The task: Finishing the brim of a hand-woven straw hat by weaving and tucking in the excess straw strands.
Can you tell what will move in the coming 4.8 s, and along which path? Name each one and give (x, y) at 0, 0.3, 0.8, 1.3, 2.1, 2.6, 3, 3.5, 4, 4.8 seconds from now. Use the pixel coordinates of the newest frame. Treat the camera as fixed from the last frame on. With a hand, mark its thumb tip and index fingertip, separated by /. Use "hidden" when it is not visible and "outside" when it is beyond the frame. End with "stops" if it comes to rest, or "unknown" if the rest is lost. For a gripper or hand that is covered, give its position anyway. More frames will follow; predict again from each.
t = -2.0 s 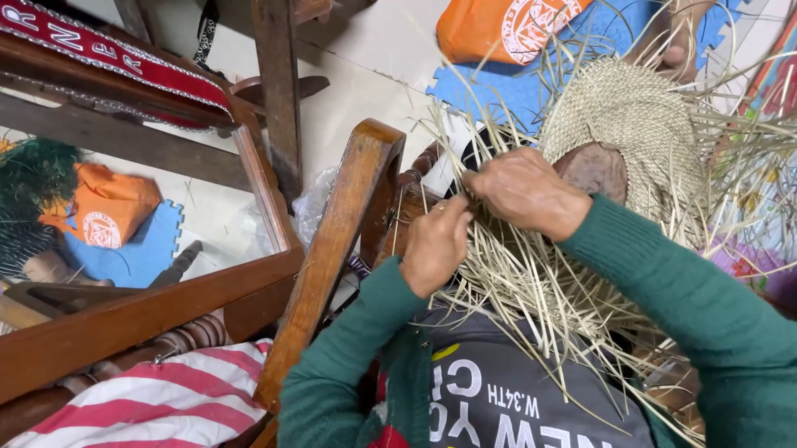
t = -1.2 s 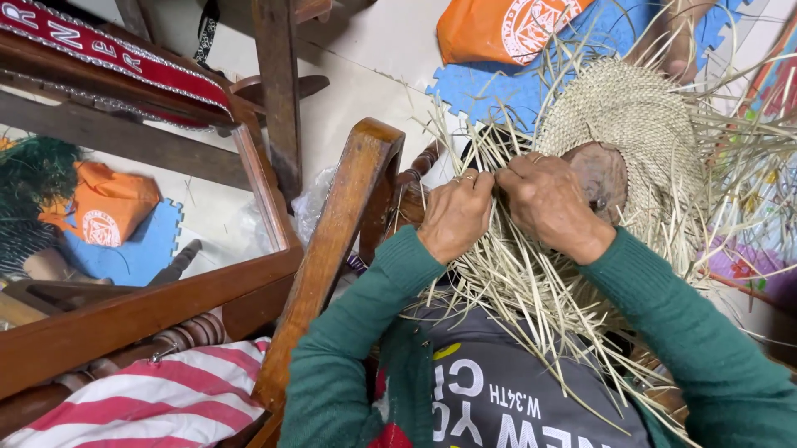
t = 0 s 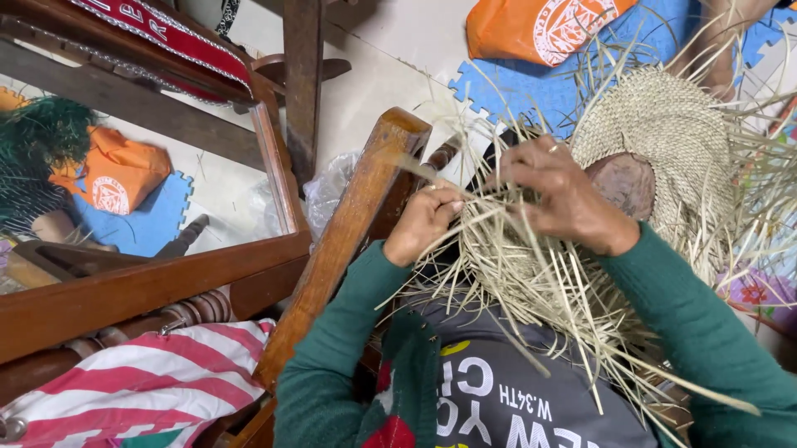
left hand: (459, 209)/(467, 210) (459, 200)/(470, 208) (463, 206)/(473, 209) (463, 204)/(464, 201) (468, 207)/(474, 202) (467, 202)/(476, 198) (477, 199)/(476, 203) (471, 195)/(474, 197) (466, 198)/(473, 202) (473, 201)/(476, 206)
right hand: (500, 205)/(496, 189) (478, 215)/(476, 202) (482, 242)/(470, 222) (477, 184)/(480, 181) (473, 206)/(478, 189) (476, 203)/(480, 189) (470, 216)/(480, 218) (482, 218)/(485, 220) (480, 225)/(483, 223) (486, 225)/(481, 207)

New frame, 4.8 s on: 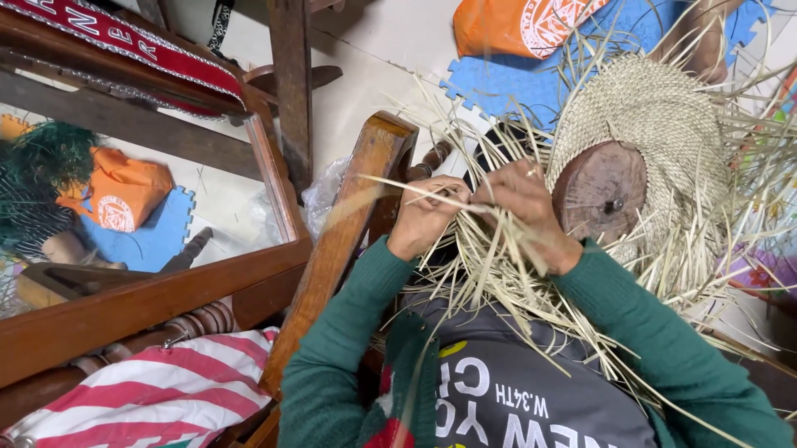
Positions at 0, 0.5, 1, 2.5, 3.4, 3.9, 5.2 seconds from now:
left hand: (465, 198)/(468, 202) (466, 195)/(470, 193) (468, 200)/(475, 198) (479, 190)/(484, 191) (492, 188)/(484, 184) (478, 199)/(488, 195) (488, 204)/(484, 198)
right hand: (476, 222)/(472, 203) (474, 177)/(483, 172) (483, 215)/(480, 194) (490, 229)/(490, 205) (487, 217)/(490, 213) (474, 183)/(484, 168) (495, 171)/(499, 173)

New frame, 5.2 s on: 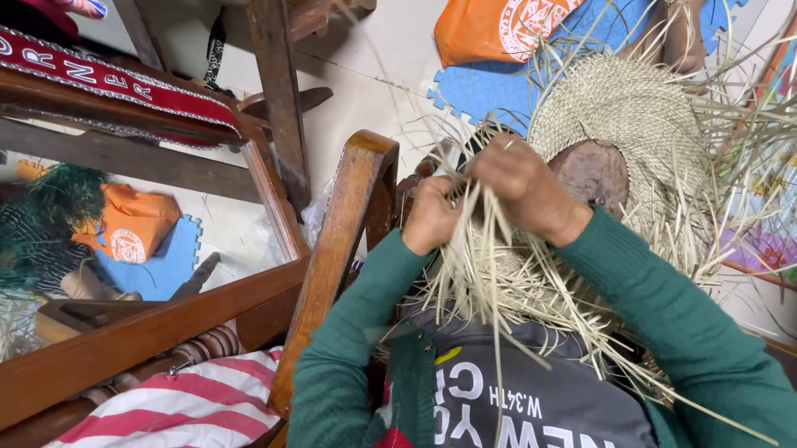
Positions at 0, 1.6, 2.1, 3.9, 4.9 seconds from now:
woven straw hat on a wooden form: (590, 192) (600, 195) (597, 196) (595, 194) (609, 200)
left hand: (474, 209)/(470, 203) (484, 195)/(489, 186) (486, 195)/(493, 191) (481, 210)/(493, 199) (512, 205)/(510, 193)
right hand: (472, 177)/(477, 178) (501, 188)/(504, 190) (493, 182)/(494, 186) (512, 203)/(500, 194) (509, 180)/(500, 197)

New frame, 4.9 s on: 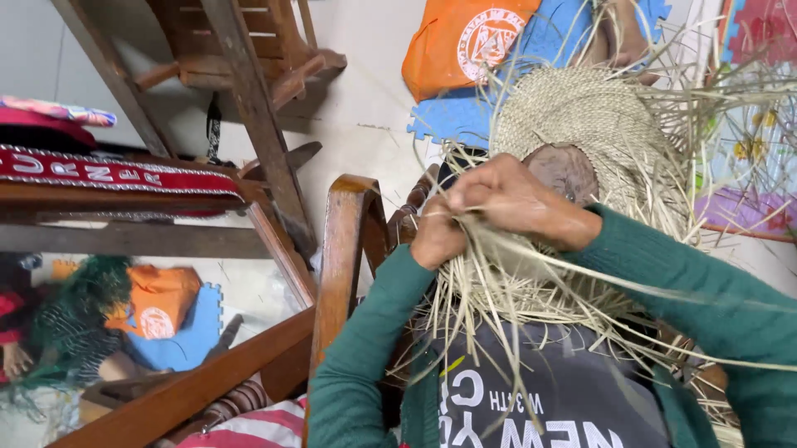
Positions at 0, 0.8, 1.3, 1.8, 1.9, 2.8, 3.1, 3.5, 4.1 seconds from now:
left hand: (479, 215)/(478, 204) (480, 201)/(464, 199) (411, 158)/(416, 175) (468, 205)/(452, 194) (461, 199)/(454, 198) (471, 181)/(440, 181) (428, 167)/(422, 168) (434, 188)/(439, 198) (469, 202)/(453, 189)
right hand: (464, 194)/(460, 211) (494, 216)/(482, 216) (496, 291)/(465, 283) (486, 261)/(473, 286) (487, 260)/(475, 286) (482, 262)/(474, 281) (488, 253)/(471, 265) (486, 300)/(442, 273) (487, 302)/(451, 281)

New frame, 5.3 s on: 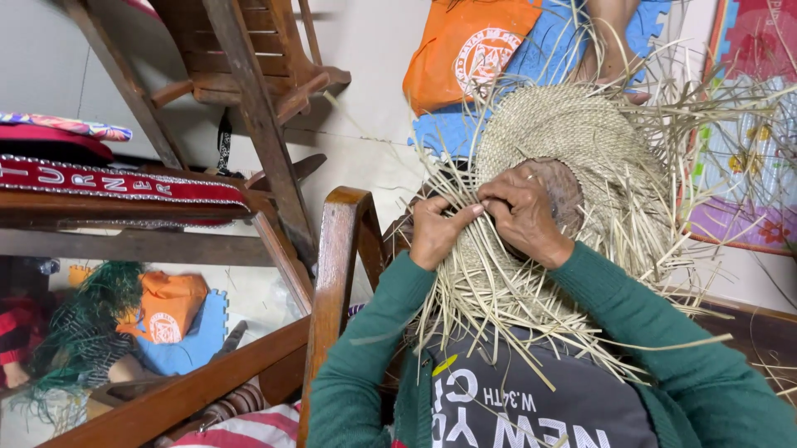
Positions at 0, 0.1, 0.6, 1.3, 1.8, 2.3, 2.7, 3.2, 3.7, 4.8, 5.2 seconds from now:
left hand: (482, 209)/(473, 199) (481, 209)/(473, 201) (486, 212)/(483, 207) (479, 204)/(481, 187) (473, 200)/(473, 185) (473, 205)/(462, 201) (463, 219)/(453, 206) (458, 223)/(447, 212) (452, 228)/(447, 229) (456, 218)/(459, 225) (456, 213)/(455, 220)
right hand: (488, 200)/(479, 198) (487, 201)/(476, 200) (485, 208)/(484, 205) (484, 200)/(483, 202) (485, 208)/(480, 207) (413, 305)/(411, 318) (451, 288)/(431, 273) (627, 221)/(625, 188) (681, 228)/(709, 185) (458, 210)/(465, 207) (459, 207)/(461, 196)

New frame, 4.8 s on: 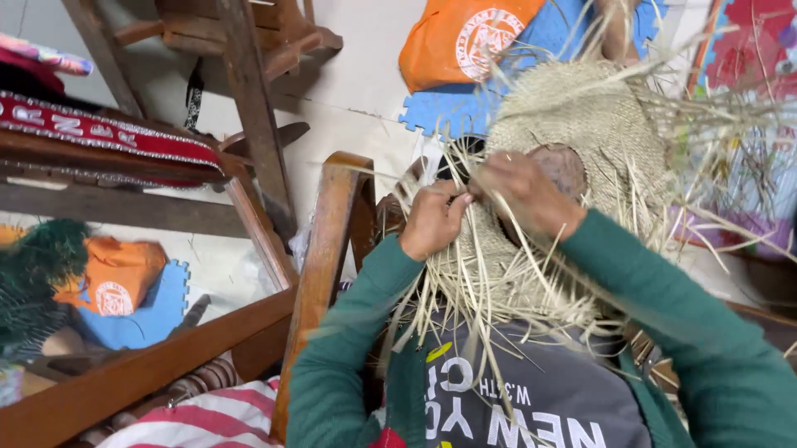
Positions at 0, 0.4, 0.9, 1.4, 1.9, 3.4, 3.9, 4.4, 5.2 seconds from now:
woven straw hat on a wooden form: (552, 199) (550, 193) (555, 195) (551, 190) (549, 191) (544, 187) (549, 194) (538, 186) (538, 186)
left hand: (470, 196)/(470, 205) (473, 190)/(469, 198) (470, 192)/(475, 191) (479, 184)/(475, 190) (477, 193)/(466, 203) (448, 195)/(438, 187) (417, 219)/(417, 215) (371, 240)/(364, 227) (417, 206)/(405, 199)
right hand: (473, 187)/(480, 186) (475, 185)/(478, 173) (477, 202)/(474, 196) (480, 179)/(481, 173) (480, 177)/(477, 180) (497, 228)/(491, 223) (476, 200)/(485, 186) (473, 196)/(485, 183) (475, 190)/(478, 183)

